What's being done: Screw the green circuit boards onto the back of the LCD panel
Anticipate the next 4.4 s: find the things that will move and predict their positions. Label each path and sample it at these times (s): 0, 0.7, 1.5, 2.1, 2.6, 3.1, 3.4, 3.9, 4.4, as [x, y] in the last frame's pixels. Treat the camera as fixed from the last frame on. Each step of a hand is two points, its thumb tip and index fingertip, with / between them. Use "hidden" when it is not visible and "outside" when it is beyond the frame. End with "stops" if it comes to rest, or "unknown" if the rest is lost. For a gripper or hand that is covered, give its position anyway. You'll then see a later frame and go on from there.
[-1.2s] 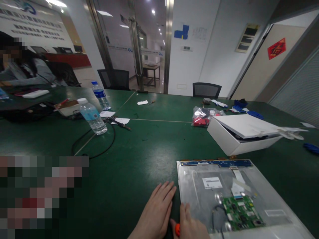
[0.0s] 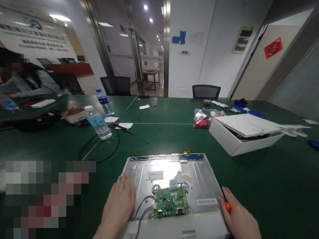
silver LCD panel with green circuit board: [172, 192] [164, 182] stops
orange-handled screwdriver: [229, 208] [215, 185] [198, 172] [166, 152] [164, 158] [166, 157] [166, 157] [167, 157] [164, 158]
left hand: [133, 189]/[127, 178] [143, 166]/[143, 161] [152, 167]/[150, 170] [150, 170]/[151, 173] [153, 170]/[157, 170] [152, 173]/[156, 172] [154, 178]/[153, 180] [152, 180]/[155, 181] [151, 179]/[153, 179]
right hand: [222, 197]/[222, 189] [212, 181]/[207, 174] [196, 157]/[193, 167] [172, 134]/[167, 143] [152, 159]/[158, 159] [155, 159]/[160, 159] [155, 159]/[160, 159] [155, 159]/[160, 159] [153, 161]/[158, 162]

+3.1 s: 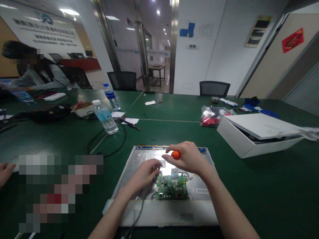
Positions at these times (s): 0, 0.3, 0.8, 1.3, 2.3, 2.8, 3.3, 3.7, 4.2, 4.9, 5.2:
orange-handled screwdriver: [174, 156] [175, 156] [175, 156] [172, 157] [167, 161] [168, 161] [168, 162] [168, 162] [167, 162] [164, 160] [164, 162]
left hand: [158, 171]/[162, 170] [160, 176]/[159, 177] [158, 178]/[161, 179] [157, 177]/[159, 177] [159, 175]/[160, 178] [158, 177]/[160, 177] stops
right hand: [163, 158]/[167, 158] [163, 158]/[168, 158] [163, 158]/[167, 157] [161, 160]/[165, 161] [156, 166]/[162, 165] [157, 164]/[162, 165] [156, 166]/[162, 165] [156, 167]/[161, 166] [156, 167]/[160, 166] [155, 167]/[159, 158] [163, 167]/[161, 161]

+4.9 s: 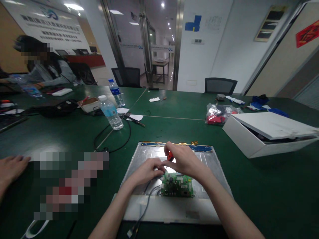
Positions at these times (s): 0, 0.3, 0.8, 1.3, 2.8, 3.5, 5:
right hand: [161, 164]/[165, 155] [169, 164]/[167, 158] [165, 165]/[163, 160] [167, 164]/[166, 158] [166, 162]/[168, 159] [167, 163]/[167, 156] [169, 161]/[166, 154]

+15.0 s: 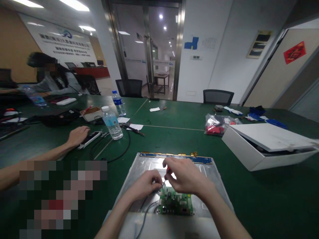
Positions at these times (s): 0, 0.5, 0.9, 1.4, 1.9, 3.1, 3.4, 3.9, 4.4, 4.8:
right hand: [169, 177]/[164, 169] [170, 175]/[166, 169] [170, 176]/[167, 170] [164, 178]/[169, 172] [162, 176]/[169, 174] [165, 173]/[168, 172] [165, 178]/[164, 169] [164, 177]/[166, 172] [163, 180]/[167, 175] [166, 178]/[165, 169]

